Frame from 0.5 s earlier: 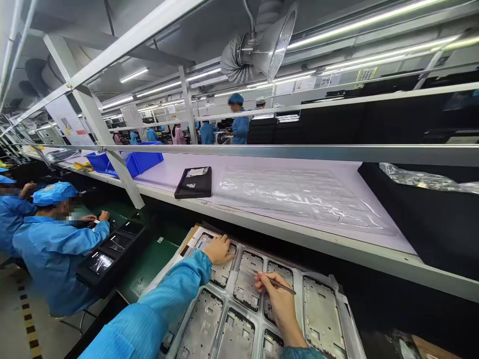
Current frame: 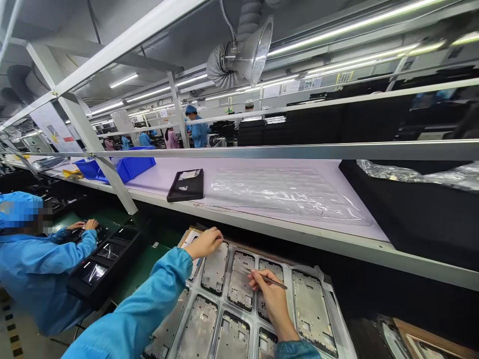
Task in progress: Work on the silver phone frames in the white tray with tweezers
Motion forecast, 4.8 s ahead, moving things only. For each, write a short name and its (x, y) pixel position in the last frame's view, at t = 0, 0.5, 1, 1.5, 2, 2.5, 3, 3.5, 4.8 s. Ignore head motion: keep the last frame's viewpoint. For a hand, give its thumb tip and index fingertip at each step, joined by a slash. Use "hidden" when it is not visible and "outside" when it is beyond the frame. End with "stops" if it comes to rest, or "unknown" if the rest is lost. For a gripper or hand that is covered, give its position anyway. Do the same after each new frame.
metal tweezers: (269, 280) (269, 280) (263, 277) (233, 245) (232, 246) (232, 247) (238, 243) stops
left hand: (220, 240)/(222, 241) (210, 287)/(216, 293) (213, 261)/(212, 246) (214, 254)/(215, 245) stops
right hand: (252, 270)/(252, 277) (252, 270)/(252, 277) (242, 266)/(244, 274) (221, 240)/(225, 248) (221, 242)/(224, 250) (222, 242)/(225, 251) (226, 238)/(227, 245) (228, 237)/(228, 243) (227, 241)/(228, 248)

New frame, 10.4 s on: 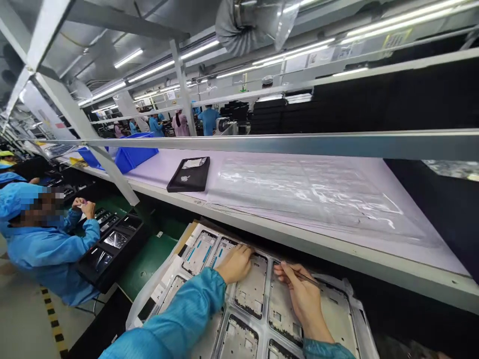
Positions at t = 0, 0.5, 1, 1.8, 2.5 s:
metal tweezers: (299, 275) (307, 275) (306, 275) (280, 262) (275, 260)
left hand: (248, 262)/(255, 256) (253, 250)/(256, 252) (245, 313)/(257, 320) (252, 270)/(249, 250) (254, 268)/(252, 252)
right hand: (279, 263)/(279, 267) (288, 262)/(285, 266) (290, 263)/(286, 268) (262, 253)/(263, 261) (261, 254)/(262, 260)

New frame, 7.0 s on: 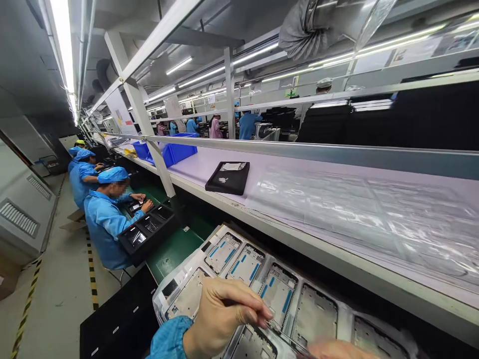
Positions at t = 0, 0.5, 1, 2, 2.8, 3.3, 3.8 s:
metal tweezers: hidden hidden hidden outside (389, 328) (374, 322) (362, 318)
silver phone frame: (315, 317) (315, 317) (315, 317) (333, 315) (319, 335) stops
left hand: (257, 317)/(259, 309) (263, 332)/(264, 324) (285, 306)/(286, 292) (325, 315)/(336, 317) (313, 309)/(308, 282) (314, 310)/(310, 286) (313, 310)/(314, 292)

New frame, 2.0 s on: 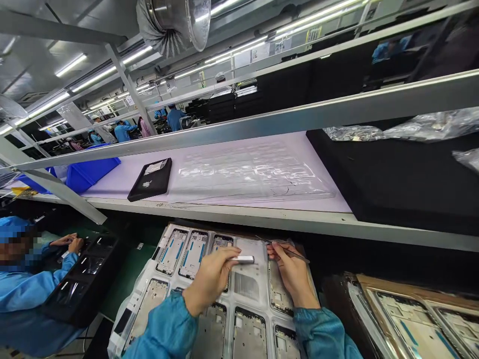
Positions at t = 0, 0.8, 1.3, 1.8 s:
metal tweezers: (292, 252) (274, 245) (268, 246) (264, 247)
silver phone frame: (242, 259) (250, 276) stops
left hand: (236, 264)/(243, 260) (244, 258)/(237, 240) (244, 259)/(239, 242) (244, 260)/(242, 245)
right hand: (272, 245)/(273, 248) (252, 243)/(256, 248) (249, 243)/(254, 250) (249, 244)/(254, 251)

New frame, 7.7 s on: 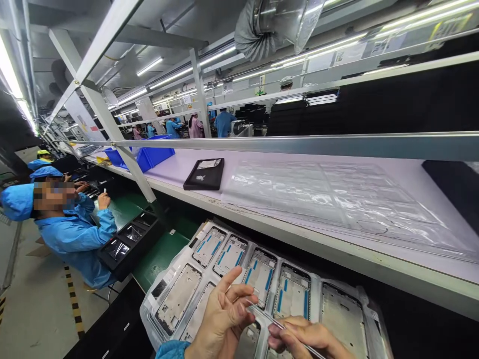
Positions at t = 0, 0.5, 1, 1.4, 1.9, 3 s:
metal tweezers: hidden hidden outside outside outside (387, 315)
silver phone frame: (343, 319) (347, 338) (345, 338) (361, 340) (342, 327) (347, 345)
left hand: (243, 304)/(237, 271) (336, 307)/(351, 309) (335, 298)/(332, 290) (353, 292)/(366, 294) outside (333, 311)/(327, 286)

